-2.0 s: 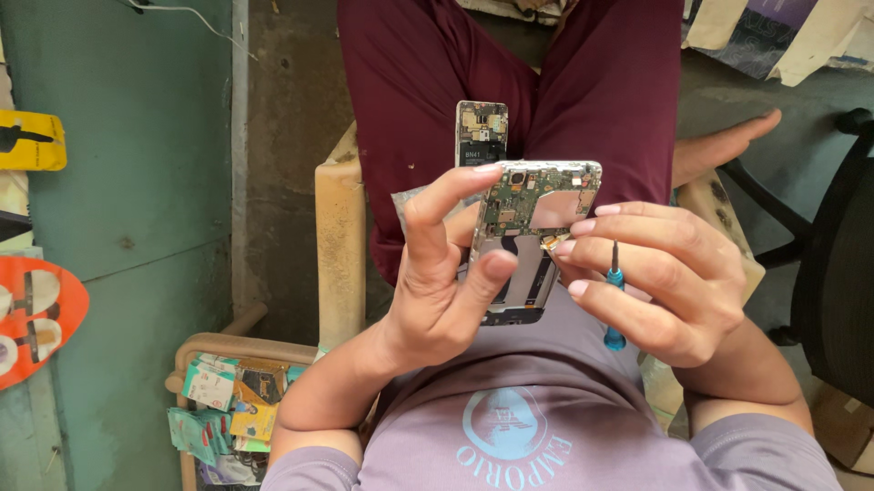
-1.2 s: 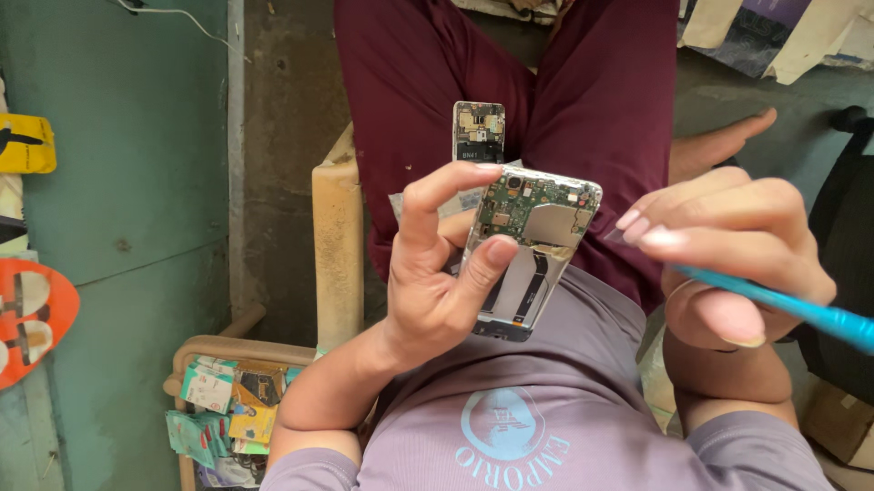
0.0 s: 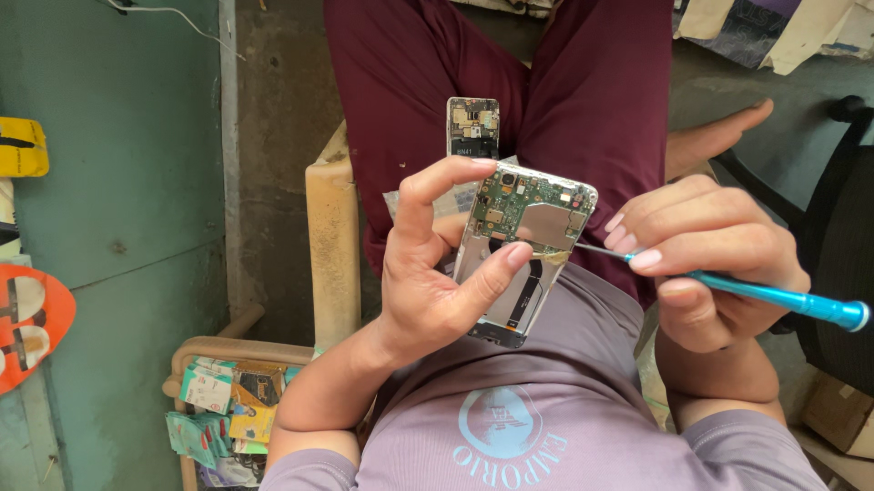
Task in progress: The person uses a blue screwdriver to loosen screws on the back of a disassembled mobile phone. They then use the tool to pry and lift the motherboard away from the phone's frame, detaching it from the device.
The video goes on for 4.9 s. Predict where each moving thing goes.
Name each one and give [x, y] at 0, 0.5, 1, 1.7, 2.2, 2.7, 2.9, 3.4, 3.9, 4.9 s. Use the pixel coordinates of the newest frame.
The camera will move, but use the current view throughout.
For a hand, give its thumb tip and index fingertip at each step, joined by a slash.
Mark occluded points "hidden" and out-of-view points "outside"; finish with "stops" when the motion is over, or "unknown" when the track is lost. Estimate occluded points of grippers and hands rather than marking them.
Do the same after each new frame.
opened white phone with green motherboard: [519, 255] [520, 253] [522, 251] [520, 252] [525, 256] [531, 260] [529, 262] [534, 263] [536, 259] [537, 294]
blue screwdriver: [731, 285] [657, 285] [654, 300] [742, 273] [743, 254] [744, 236] [755, 249] [757, 267] [746, 238] [616, 179]
left hand: [521, 253]/[478, 176] [522, 249]/[475, 176] [522, 251]/[473, 175] [524, 254]/[472, 179] [532, 264]/[486, 193] [543, 273]/[497, 217] [547, 275]/[498, 226] [553, 277]/[513, 237] [555, 279]/[513, 231] [549, 317]/[533, 245]
right hand: [670, 289]/[651, 249] [586, 305]/[595, 278] [597, 333]/[592, 301] [697, 309]/[671, 268] [679, 271]/[703, 208] [708, 263]/[685, 206] [700, 281]/[680, 215] [678, 294]/[666, 231] [670, 284]/[650, 219] [575, 218]/[580, 221]

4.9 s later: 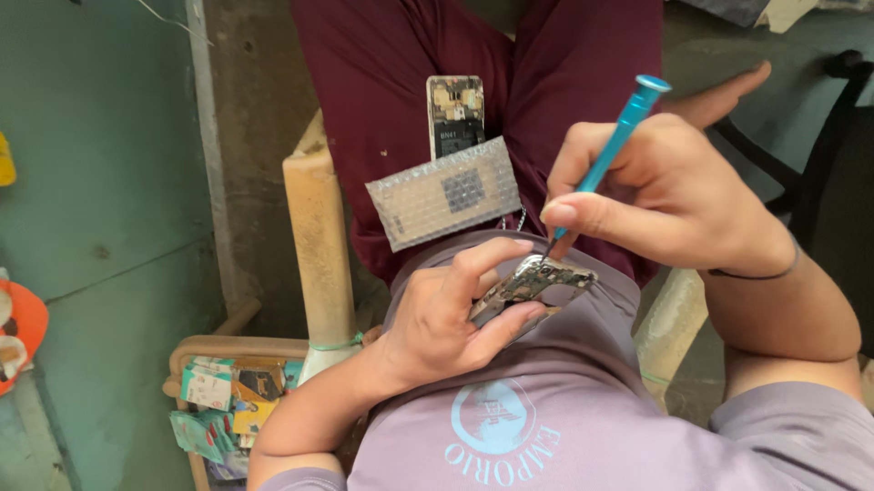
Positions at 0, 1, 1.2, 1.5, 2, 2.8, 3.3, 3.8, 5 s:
blue screwdriver: [604, 164] [551, 169] [557, 163] [593, 180] [562, 166] [554, 170] [552, 172] [551, 172] [684, 191]
left hand: [540, 311]/[518, 239] [538, 309]/[527, 261] [538, 306]/[526, 253] [540, 310]/[527, 255] [544, 309]/[527, 248] [550, 328]/[531, 246] [523, 315]/[527, 250] [528, 310]/[527, 251] [525, 302]/[518, 248]
right hand: [562, 207]/[567, 210] [535, 187]/[544, 205] [537, 189]/[544, 204] [556, 220]/[561, 219] [542, 190]/[544, 205] [537, 189]/[543, 206] [536, 189]/[541, 206] [534, 189]/[541, 205] [658, 209]/[636, 206]

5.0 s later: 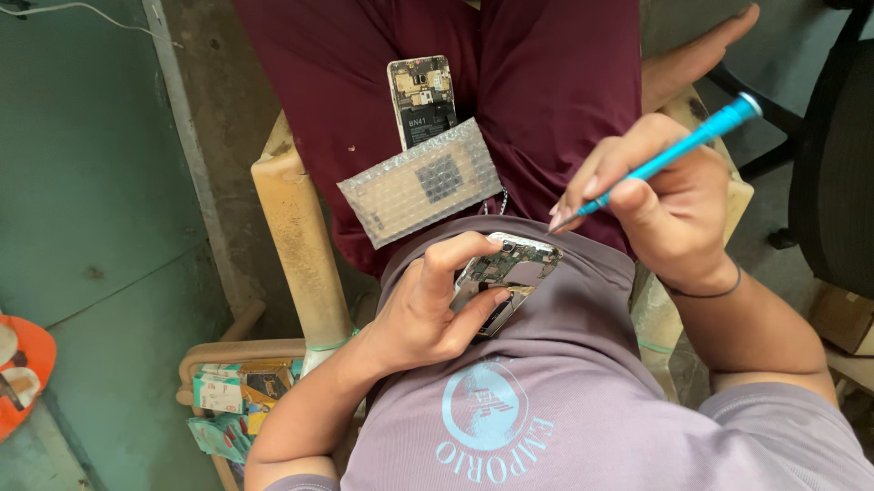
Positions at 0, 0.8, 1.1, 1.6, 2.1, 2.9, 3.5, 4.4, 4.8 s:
opened white phone with green motherboard: [500, 282] [497, 286] [483, 277] [476, 280] [479, 283] [490, 287] [496, 284] [481, 271] [483, 270]
blue screwdriver: [651, 168] [663, 185] [675, 188] [671, 196] [656, 218] [660, 230] [703, 290] [681, 268] [665, 246]
left hand: [503, 295]/[485, 243] [500, 295]/[481, 246] [492, 280]/[457, 219] [486, 281]/[434, 216] [488, 287]/[434, 227] [497, 294]/[444, 238] [504, 295]/[452, 250] [493, 268]/[452, 266] [499, 270]/[453, 267]
right hand: [624, 191]/[605, 187] [640, 211]/[617, 202] [653, 215]/[625, 192] [686, 216]/[643, 187] [682, 236]/[635, 198] [680, 251]/[639, 211] [764, 303]/[663, 309] [751, 283]/[656, 305] [727, 244]/[645, 275]

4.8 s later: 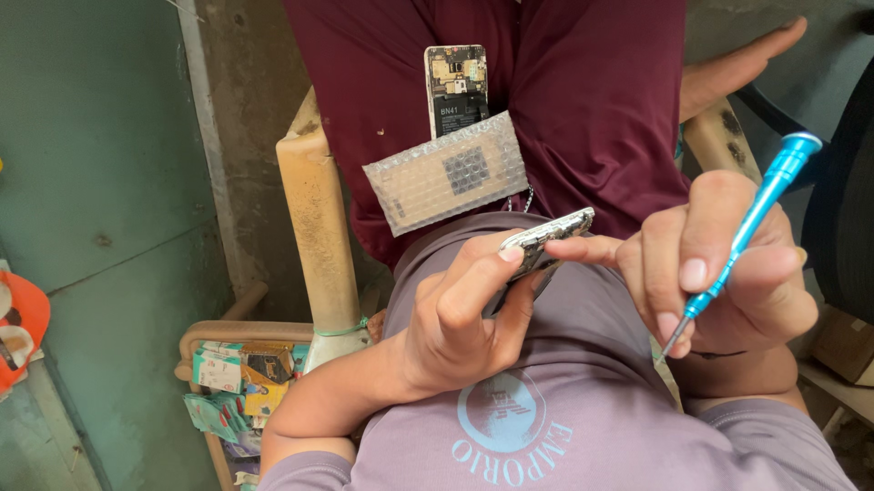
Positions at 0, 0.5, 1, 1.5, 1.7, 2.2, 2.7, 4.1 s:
opened white phone with green motherboard: [529, 262] [532, 263] [532, 261] [534, 261] [533, 261] [536, 259] [538, 265] [545, 303]
blue screwdriver: [735, 250] [728, 239] [723, 236] [720, 231] [715, 228] [754, 285] [744, 292] [810, 289]
left hand: [539, 265]/[504, 255] [543, 267]/[510, 256] [543, 266]/[511, 253] [545, 263]/[513, 251] [543, 263]/[513, 248] [543, 264]/[509, 243] [545, 277]/[510, 239] [542, 305]/[513, 208]
right hand: [806, 251]/[709, 278] [778, 247]/[695, 265] [775, 238]/[693, 261] [769, 240]/[688, 257] [754, 235]/[682, 253] [800, 312]/[712, 313] [765, 311]/[696, 319] [824, 323]/[787, 273]

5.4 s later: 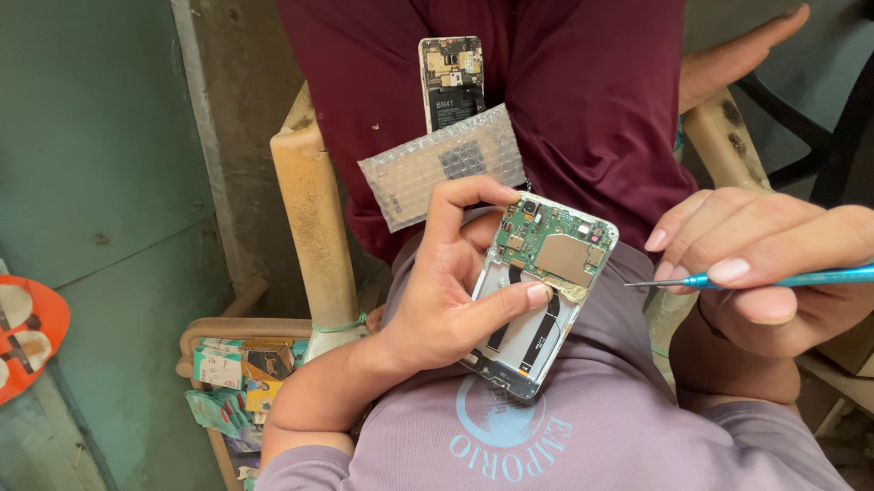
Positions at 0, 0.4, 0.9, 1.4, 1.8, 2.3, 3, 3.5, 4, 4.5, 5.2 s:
blue screwdriver: [772, 278] [760, 276] [757, 273] [757, 268] [759, 267] [762, 267] [795, 238] [776, 248] [775, 240] [767, 202] [708, 167]
left hand: [539, 293]/[506, 205] [538, 290]/[505, 205] [545, 288]/[505, 221] [549, 287]/[508, 226] [550, 288]/[509, 225] [552, 291]/[513, 223] [549, 293]/[498, 162] [549, 292]/[503, 156] [548, 293]/[505, 156] [550, 295]/[514, 171] [550, 293]/[520, 186]
right hand: [768, 310]/[743, 261] [762, 307]/[736, 257] [752, 299]/[732, 254] [754, 293]/[731, 252] [757, 294]/[725, 252] [761, 295]/[730, 249] [796, 270]/[765, 217] [756, 270]/[728, 233] [738, 253]/[727, 219] [727, 219]/[704, 207] [705, 179]/[671, 201]

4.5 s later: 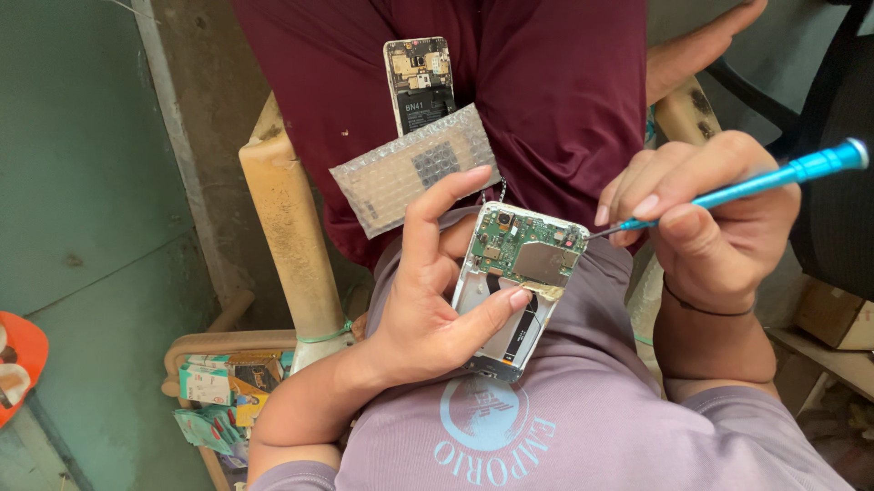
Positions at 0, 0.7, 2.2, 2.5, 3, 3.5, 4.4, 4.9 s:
opened white phone with green motherboard: [515, 291] [516, 291] [503, 271] [504, 289] [511, 294] stops
blue screwdriver: [724, 195] [667, 161] [749, 213] [716, 225] [710, 240] [704, 238] [689, 268] [683, 291]
left hand: [522, 297]/[478, 175] [522, 295]/[485, 189] [511, 273]/[491, 238] [513, 290]/[502, 244] [518, 297]/[507, 247] stops
right hand: [686, 214]/[665, 202] [664, 174]/[634, 197] [700, 236]/[700, 192] [667, 246]/[660, 206] [651, 257]/[645, 214] [644, 255]/[639, 213] [617, 273]/[644, 239] [591, 306]/[616, 278]

